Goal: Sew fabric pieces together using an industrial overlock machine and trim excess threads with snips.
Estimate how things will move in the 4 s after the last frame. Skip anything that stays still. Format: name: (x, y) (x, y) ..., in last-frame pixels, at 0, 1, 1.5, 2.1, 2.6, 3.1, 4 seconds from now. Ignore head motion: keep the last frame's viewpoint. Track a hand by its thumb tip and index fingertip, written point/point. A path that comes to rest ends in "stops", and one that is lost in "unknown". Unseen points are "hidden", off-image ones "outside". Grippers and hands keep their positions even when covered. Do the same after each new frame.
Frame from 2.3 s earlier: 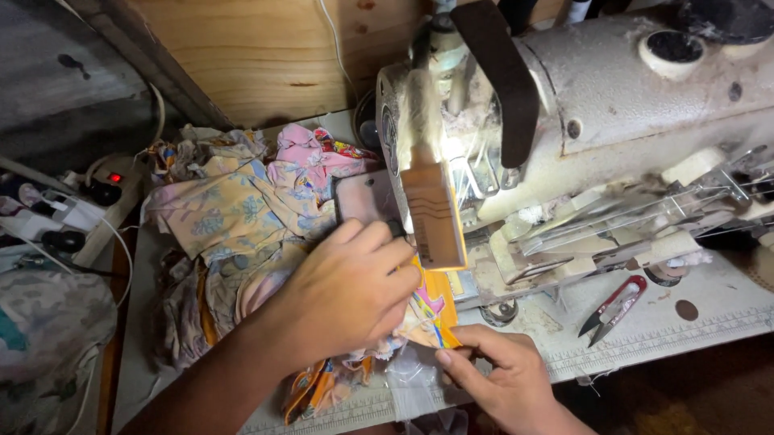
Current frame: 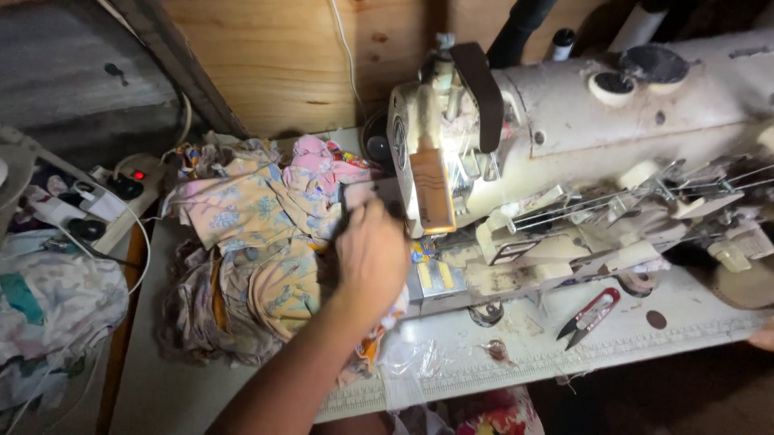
orange dinosaur-print garment with pale reverse side: (385, 317) (374, 340) (383, 288) (358, 303) (342, 294) (338, 300) (354, 296)
red-handled thread snips: (590, 317) (442, 296) (436, 290) (455, 318) (471, 344) (420, 349) (520, 291)
left hand: (398, 238)/(391, 229) (389, 288)/(379, 287) (393, 309)/(385, 319) (396, 348)/(390, 326) (394, 336)/(379, 335) (418, 368)/(399, 370) (407, 418)/(386, 429)
right hand: (762, 337)/(755, 311) (445, 309)/(450, 279) (433, 306)/(451, 300) (428, 308)/(429, 324) (450, 350)/(467, 324) (418, 357)/(423, 341) (528, 298)/(524, 283)

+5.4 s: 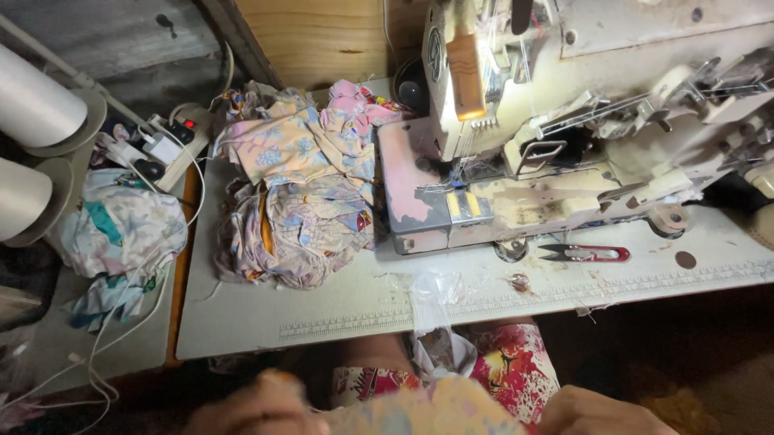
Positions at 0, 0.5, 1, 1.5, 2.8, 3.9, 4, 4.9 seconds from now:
orange dinosaur-print garment with pale reverse side: (417, 413) (368, 303) (411, 321) (404, 299) (414, 315) (423, 293) (420, 295) (424, 252)
left hand: (312, 411)/(324, 384) (437, 331)/(411, 328) (399, 302)/(382, 306) (434, 317)/(435, 298) (433, 305)/(439, 288) (420, 315)/(426, 300) (421, 317)/(427, 303) (445, 166)/(426, 170)

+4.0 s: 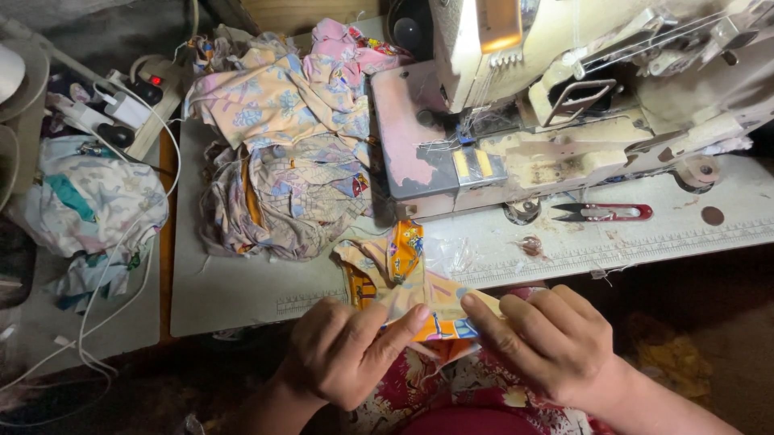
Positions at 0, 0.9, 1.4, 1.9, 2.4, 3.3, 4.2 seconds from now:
orange dinosaur-print garment with pale reverse side: (409, 295) (413, 236) (410, 235) (415, 228) (406, 228) (350, 221) (356, 183)
left hand: (410, 317)/(416, 305) (437, 134)/(415, 139) (437, 132)/(443, 84) (444, 120)/(435, 77) (397, 117)/(404, 88) (493, 345)/(443, 344) (337, 304)/(350, 308)
right hand: (483, 320)/(471, 300) (466, 222)/(457, 256) (473, 241)/(458, 264) (469, 248)/(454, 258) (468, 241)/(458, 270) (309, 255)/(318, 243) (336, 132)/(318, 140)

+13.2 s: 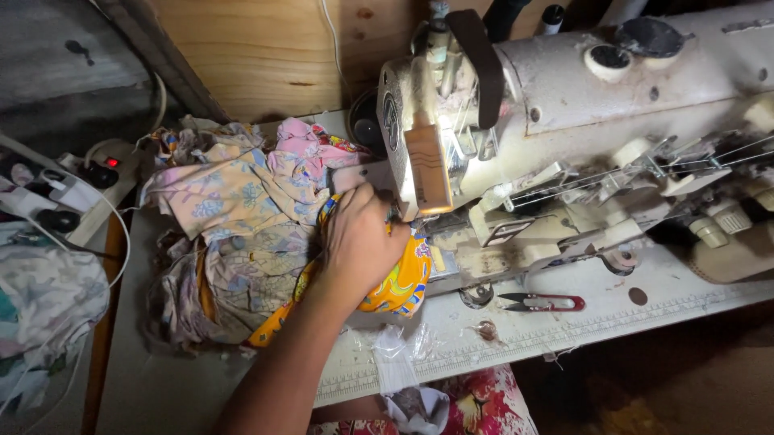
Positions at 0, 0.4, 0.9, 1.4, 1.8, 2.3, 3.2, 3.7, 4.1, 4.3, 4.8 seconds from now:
orange dinosaur-print garment with pale reverse side: (389, 278) (349, 240) (345, 294) (338, 289) (349, 291) (350, 298) (344, 305) (343, 307) (342, 309) (342, 310) (363, 322)
red-handled thread snips: (542, 302) (542, 302) (520, 288) (403, 302) (436, 330) (443, 367) (438, 329) hidden hidden hidden (445, 342)
left hand: (396, 229)/(386, 220) (340, 166)/(340, 165) (374, 307)/(363, 286) (376, 312)/(372, 300) (385, 335)/(385, 350) (389, 361)/(386, 370) (392, 361)/(417, 339) (397, 367)/(417, 336) (400, 373)/(422, 341) (389, 368)/(415, 336) (373, 341)/(373, 309)
right hand: outside (711, 309)/(714, 300) (518, 305)/(523, 277) (399, 306)/(400, 292) (407, 351)/(398, 300) (415, 381)/(402, 346) (441, 336)/(431, 326) (419, 356)/(420, 361) (416, 363)/(416, 361) (422, 340)/(424, 348) (416, 352)/(413, 326)

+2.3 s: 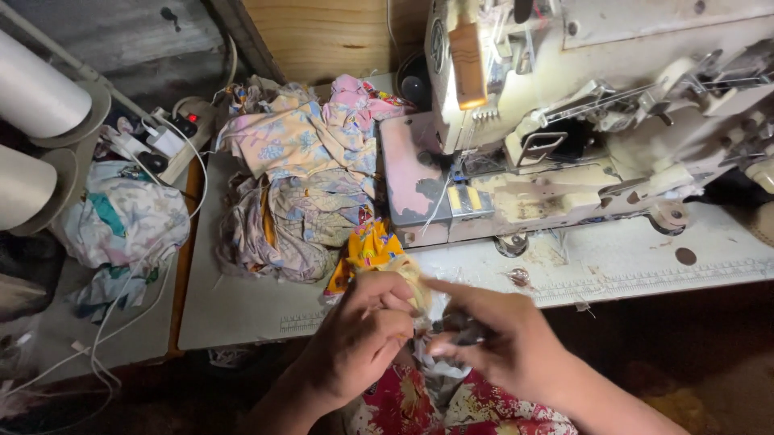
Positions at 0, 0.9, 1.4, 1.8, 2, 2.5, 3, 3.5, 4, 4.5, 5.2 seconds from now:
orange dinosaur-print garment with pale reverse side: (377, 260) (371, 267) (370, 267) (368, 269) (369, 270) (389, 285) (367, 272) (366, 269) stops
red-handled thread snips: (466, 334) (465, 300) hidden hidden hidden (472, 314) (444, 329) (448, 333) (457, 334) stops
left hand: (412, 325)/(407, 330) (414, 321)/(440, 301) (418, 326)/(440, 298) (421, 334)/(445, 303) (411, 329)/(438, 298) (397, 301)/(399, 272) (409, 311)/(405, 265) (415, 314)/(410, 264) (422, 310)/(420, 260) (417, 310)/(416, 260) (424, 311)/(423, 261)
right hand: (436, 343)/(426, 310) (468, 307)/(458, 297) (442, 321)/(443, 328) (438, 328)/(439, 327) (447, 308)/(449, 316) (441, 320)/(440, 296) (433, 349)/(437, 317) (434, 352)/(443, 325) (447, 350)/(456, 337) (444, 353)/(459, 338) (443, 351)/(457, 344)

